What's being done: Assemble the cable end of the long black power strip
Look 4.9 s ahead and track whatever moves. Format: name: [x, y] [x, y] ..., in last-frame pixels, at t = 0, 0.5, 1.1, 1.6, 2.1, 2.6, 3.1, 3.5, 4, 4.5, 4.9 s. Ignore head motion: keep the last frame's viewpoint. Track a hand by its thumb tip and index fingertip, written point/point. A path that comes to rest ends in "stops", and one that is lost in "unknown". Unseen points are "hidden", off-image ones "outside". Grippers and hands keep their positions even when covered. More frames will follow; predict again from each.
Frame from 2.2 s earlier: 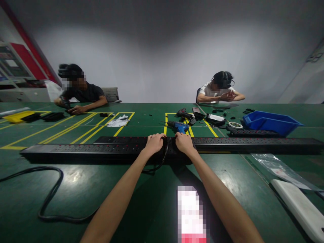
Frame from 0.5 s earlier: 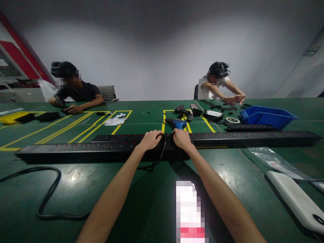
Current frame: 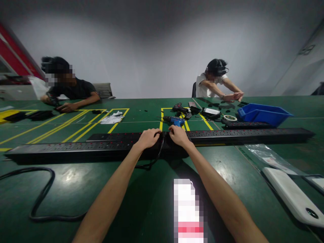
right hand: [171, 132]/[169, 130] [165, 138]/[163, 131] [164, 135]/[163, 131] [164, 131]/[162, 131] [164, 138]/[161, 131] [164, 135]/[162, 130] [166, 135]/[161, 131] [160, 134]/[163, 131] [162, 134]/[164, 131] [162, 134]/[164, 132] [160, 131]/[163, 130]

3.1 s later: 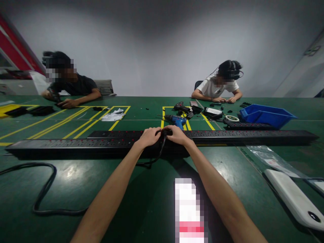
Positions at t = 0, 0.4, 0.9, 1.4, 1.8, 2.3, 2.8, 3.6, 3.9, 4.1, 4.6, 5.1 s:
black power plug with cord: [166, 133] [163, 133] [163, 134] [163, 133] [167, 130] [174, 132] [181, 137] stops
right hand: [167, 135]/[163, 130] [162, 133]/[165, 130] [163, 133]/[165, 130] [164, 133]/[165, 131] [161, 130]/[165, 129] [172, 136]/[172, 128] [187, 140]/[179, 135] [190, 125]/[188, 125] [192, 127]/[191, 127] [194, 127]/[194, 128] [194, 124]/[193, 129] [202, 125]/[203, 131]

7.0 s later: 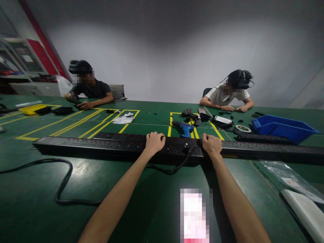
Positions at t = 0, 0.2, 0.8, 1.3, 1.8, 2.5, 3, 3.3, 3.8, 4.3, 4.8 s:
black power plug with cord: [188, 145] [188, 145] [188, 145] [188, 146] [188, 146] [165, 118] [171, 132] [169, 135] [169, 136] stops
left hand: [165, 137]/[164, 136] [165, 137]/[164, 136] [165, 137]/[164, 136] [181, 149]/[195, 146] [182, 151]/[193, 149] [171, 122]/[170, 115] [174, 136]/[177, 130] [173, 138]/[176, 133] [173, 140]/[175, 135] stops
right hand: [205, 134]/[205, 139] [204, 135]/[204, 139] [193, 134]/[194, 131] [191, 136]/[193, 135] [191, 136]/[194, 138] [191, 135]/[194, 140] stops

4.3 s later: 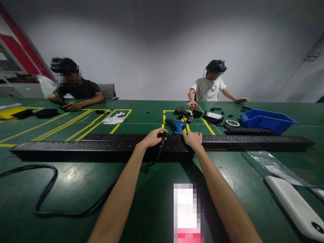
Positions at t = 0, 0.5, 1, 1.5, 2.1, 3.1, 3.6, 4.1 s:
left hand: [166, 139]/[168, 133] [165, 139]/[168, 133] [165, 139]/[169, 134] [163, 139]/[169, 133] [163, 131]/[165, 131] [163, 132]/[163, 135] [163, 129]/[162, 135] [162, 128]/[161, 133]
right hand: [184, 131]/[187, 137] [184, 132]/[187, 137] [184, 132]/[187, 136] [184, 131]/[186, 136] [170, 131]/[171, 135] [169, 133]/[169, 136] [169, 132]/[169, 134] [169, 129]/[170, 132]

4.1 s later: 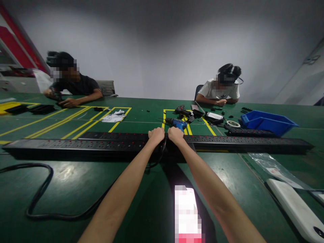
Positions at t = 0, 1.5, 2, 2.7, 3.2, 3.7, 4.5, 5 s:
left hand: [163, 127]/[161, 133] [161, 130]/[162, 132] [162, 133]/[160, 135] [161, 135]/[162, 136] stops
right hand: [170, 129]/[171, 132] [182, 122]/[176, 126] [166, 126]/[166, 130] unknown

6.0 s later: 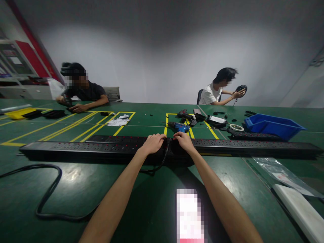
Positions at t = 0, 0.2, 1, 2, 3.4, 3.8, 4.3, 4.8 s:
right hand: [176, 136]/[173, 136] [176, 136]/[173, 136] [177, 137]/[173, 136] [170, 144]/[167, 138] [169, 142]/[166, 137] [168, 138]/[166, 138] [171, 142]/[166, 137] [164, 141]/[169, 139]

